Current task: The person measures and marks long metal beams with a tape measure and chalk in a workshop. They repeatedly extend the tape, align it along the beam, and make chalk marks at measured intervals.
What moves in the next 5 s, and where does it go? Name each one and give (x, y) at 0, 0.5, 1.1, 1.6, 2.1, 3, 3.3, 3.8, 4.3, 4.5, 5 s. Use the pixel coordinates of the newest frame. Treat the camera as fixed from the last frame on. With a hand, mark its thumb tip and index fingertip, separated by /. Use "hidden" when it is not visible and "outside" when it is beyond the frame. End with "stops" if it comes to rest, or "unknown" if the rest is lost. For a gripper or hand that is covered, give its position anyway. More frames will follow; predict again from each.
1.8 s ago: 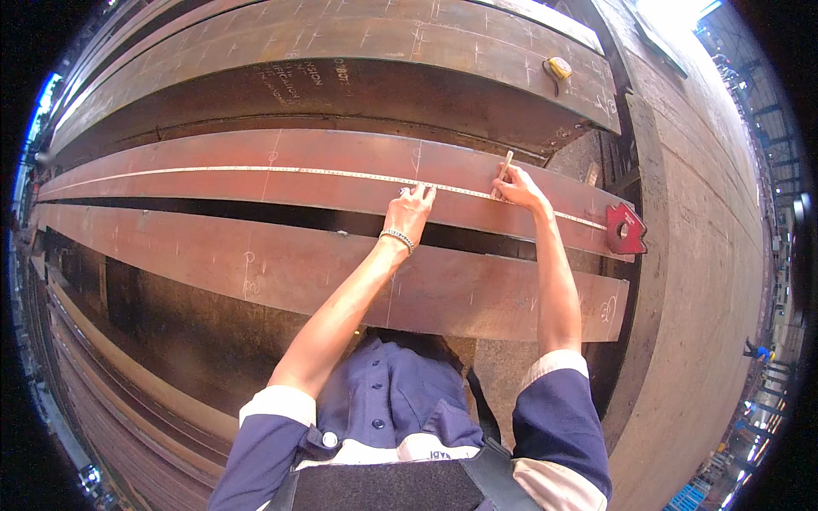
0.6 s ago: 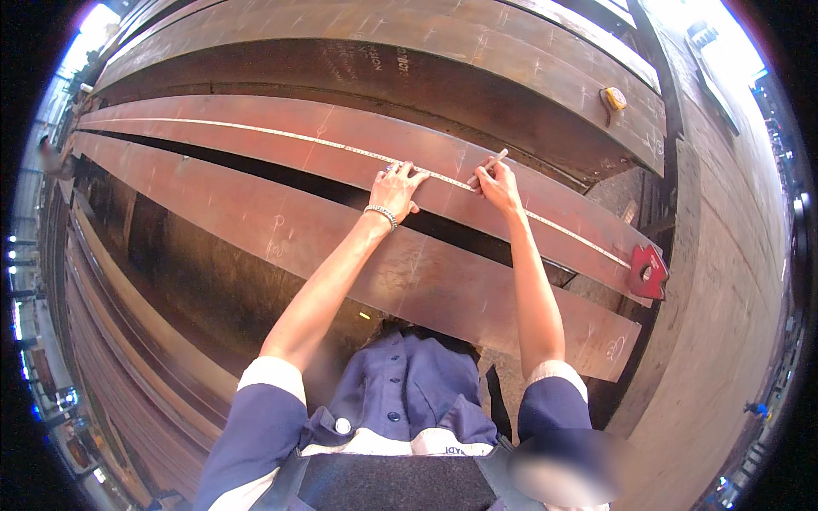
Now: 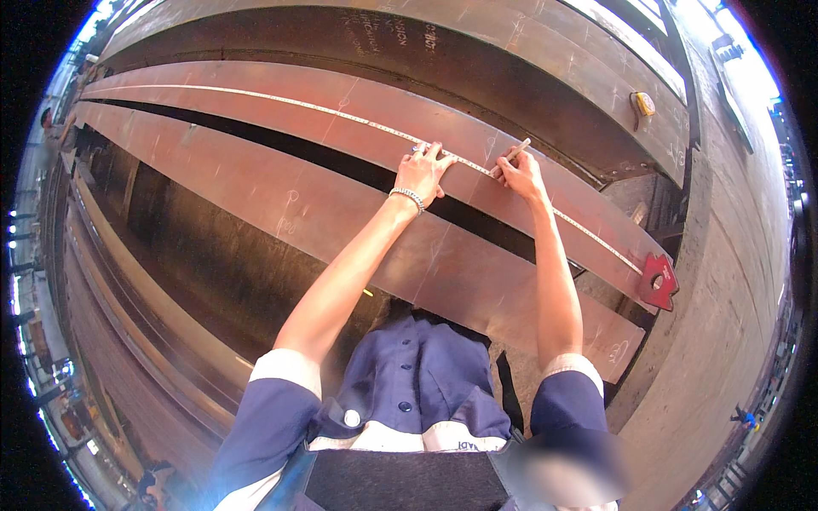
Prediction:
white chalk stick: (511, 157) (508, 153) (573, 185) (617, 255) (515, 402) (527, 348) (520, 269) (505, 177) (458, 124) stops
left hand: (436, 189)/(452, 159) (438, 190)/(455, 159) (436, 190)/(454, 157) (434, 191)/(449, 158) (446, 186)/(455, 157) (452, 188)/(460, 159) (445, 190)/(458, 157) (393, 175)/(399, 132) (385, 168)/(399, 132) stops
right hand: (499, 157)/(500, 163) (498, 153)/(504, 155) (560, 175)/(557, 178) (615, 243)/(610, 242) (523, 392)/(521, 388) (529, 335)/(527, 331) (519, 256)/(516, 254) (492, 167)/(487, 168) (444, 125)/(449, 132) stops

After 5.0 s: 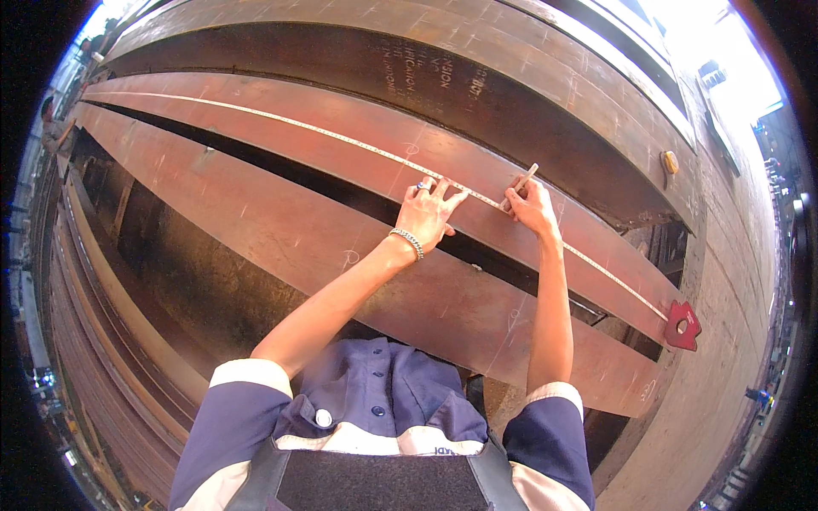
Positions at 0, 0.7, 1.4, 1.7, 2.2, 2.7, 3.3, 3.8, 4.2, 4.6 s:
white chalk stick: (520, 185) (537, 179) (509, 167) (475, 162) (466, 159) (463, 155) (589, 195) (565, 333) (554, 316) (537, 293)
left hand: (449, 228)/(464, 191) (436, 224)/(441, 174) (371, 192)/(390, 156) (374, 191)/(392, 155) (377, 192)/(393, 155) (378, 193)/(393, 156) (383, 198)/(395, 158) (384, 200)/(397, 159) (342, 186)/(341, 140) (290, 162)/(288, 123)
right hand: (508, 190)/(510, 193) (522, 171)/(519, 176) (493, 164)/(491, 170) (461, 163)/(461, 169) (453, 159)/(454, 167) (449, 160)/(454, 166) (576, 178)/(574, 179) (564, 313)/(561, 312) (551, 299)/(547, 297) (532, 274)/(530, 273)

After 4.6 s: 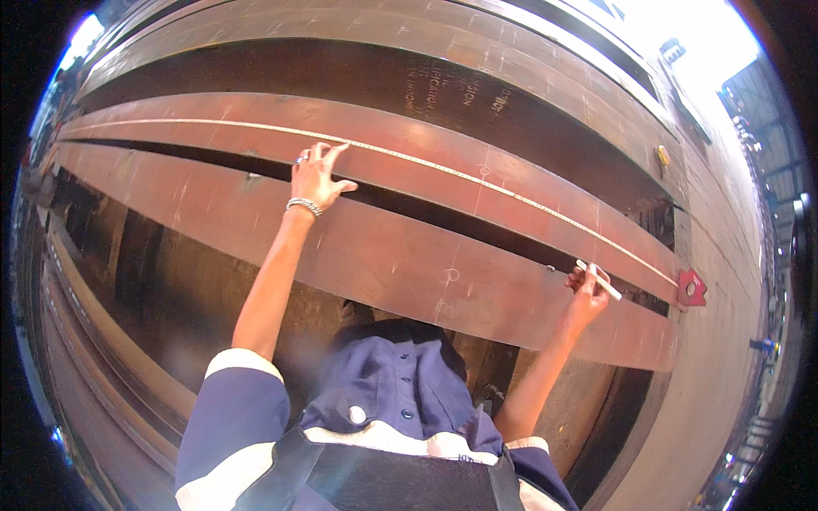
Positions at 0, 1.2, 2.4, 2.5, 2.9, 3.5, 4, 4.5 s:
white chalk stick: (598, 280) (540, 248) (531, 206) (537, 209) (540, 213) (521, 218) (522, 210) (470, 158)
left hand: (349, 186)/(345, 146) (323, 177)/(331, 149) stops
right hand: (593, 266)/(589, 265) (534, 234)/(533, 234) (527, 199)/(522, 196) (532, 200)/(526, 198) (534, 205)/(529, 203) (516, 209)/(510, 206) (516, 202)/(511, 200) (460, 158)/(459, 165)

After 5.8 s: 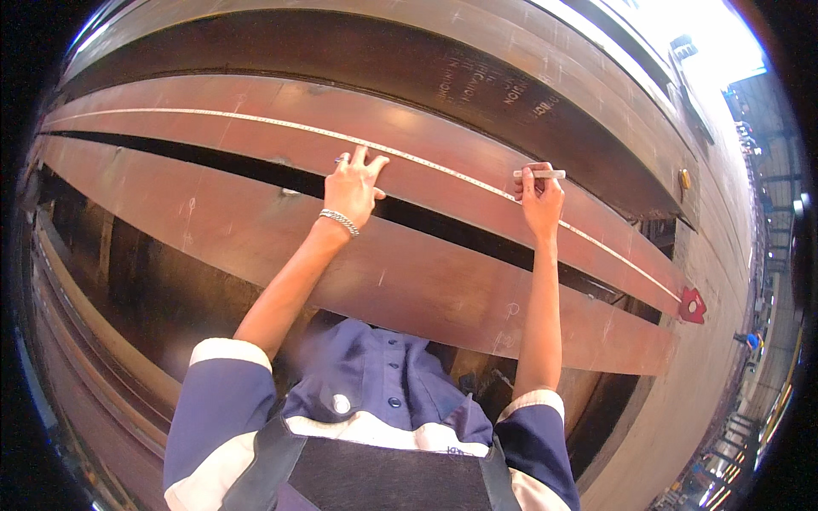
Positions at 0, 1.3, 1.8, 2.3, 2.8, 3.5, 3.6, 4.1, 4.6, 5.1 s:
white chalk stick: (539, 174) (455, 146) (521, 161) (565, 306) (559, 320) (496, 201) (496, 186) (508, 172) (446, 142) (401, 120)
left hand: (375, 190)/(384, 161) (374, 188)/(391, 157) (377, 190)/(388, 154) (377, 184)/(387, 148) (349, 173)/(347, 139) (284, 167)/(291, 126) (283, 166)/(293, 126) (283, 162)/(297, 122) (284, 164)/(299, 126) (283, 151)/(304, 128)
right hand: (528, 168)/(525, 172) (442, 148)/(446, 153) (506, 152)/(503, 154) (559, 292)/(554, 291) (553, 308)/(549, 306) (488, 192)/(483, 189) (487, 176)/(481, 174) (500, 162)/(495, 161) (433, 136)/(430, 141) (387, 124)/(393, 128)

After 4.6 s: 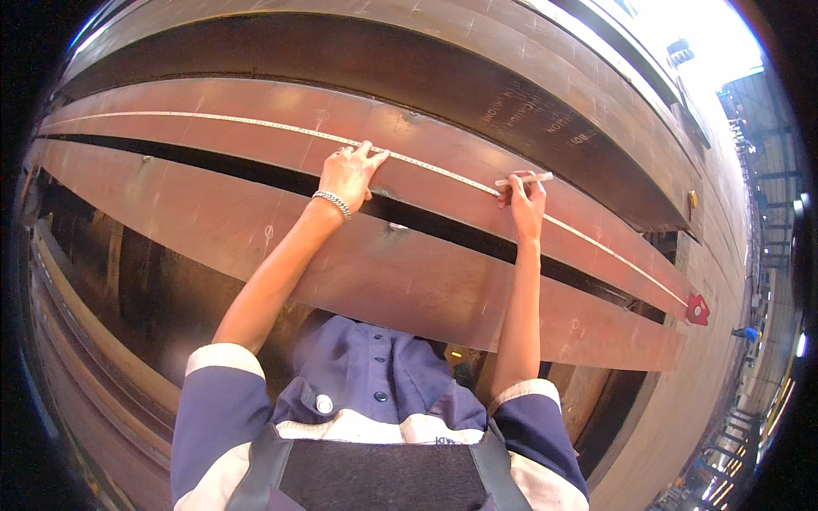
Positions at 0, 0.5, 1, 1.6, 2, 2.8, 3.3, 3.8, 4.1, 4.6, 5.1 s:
white chalk stick: (524, 180) (478, 153) (475, 153) (510, 162) (500, 167) (416, 126) (418, 134) (426, 116) (446, 130) (433, 144) (351, 110)
left hand: (363, 190)/(382, 151) (365, 177)/(387, 154) (364, 177)/(386, 154) (368, 172)/(389, 152) (367, 179)/(388, 148) (369, 190)/(375, 149) (371, 192)/(374, 152) (374, 194)/(376, 154) (372, 193)/(375, 153) (293, 175)/(300, 132) (296, 163)/(309, 131)
right hand: (513, 174)/(509, 178) (465, 156)/(468, 160) (464, 157)/(466, 160) (496, 155)/(495, 159) (486, 161)/(484, 164) (401, 130)/(404, 135) (405, 138)/(410, 141) (411, 111)/(414, 116) (430, 122)/(431, 126) (418, 136)/(417, 140) (338, 112)/(341, 120)

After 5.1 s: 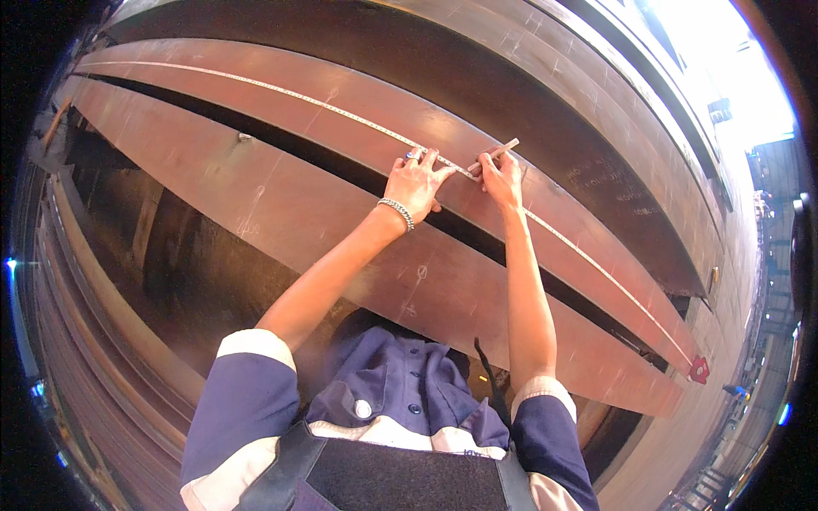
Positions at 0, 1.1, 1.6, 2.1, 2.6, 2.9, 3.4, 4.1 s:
white chalk stick: (493, 156) (510, 139) (586, 291) (568, 323) (550, 251) (531, 207) (443, 128) (434, 125)
left hand: (431, 193)/(453, 165) (435, 204)/(453, 168) (430, 196)/(452, 162) (395, 189)/(404, 150) (359, 158)/(367, 119) (361, 165)/(378, 128) (366, 170)/(386, 135) (368, 171)/(386, 137)
right hand: (481, 154)/(480, 161) (497, 136)/(499, 137) (581, 278)/(577, 275) (563, 312)/(558, 310) (544, 240)/(540, 235) (523, 192)/(519, 189) (433, 126)/(431, 133) (421, 128)/(425, 133)

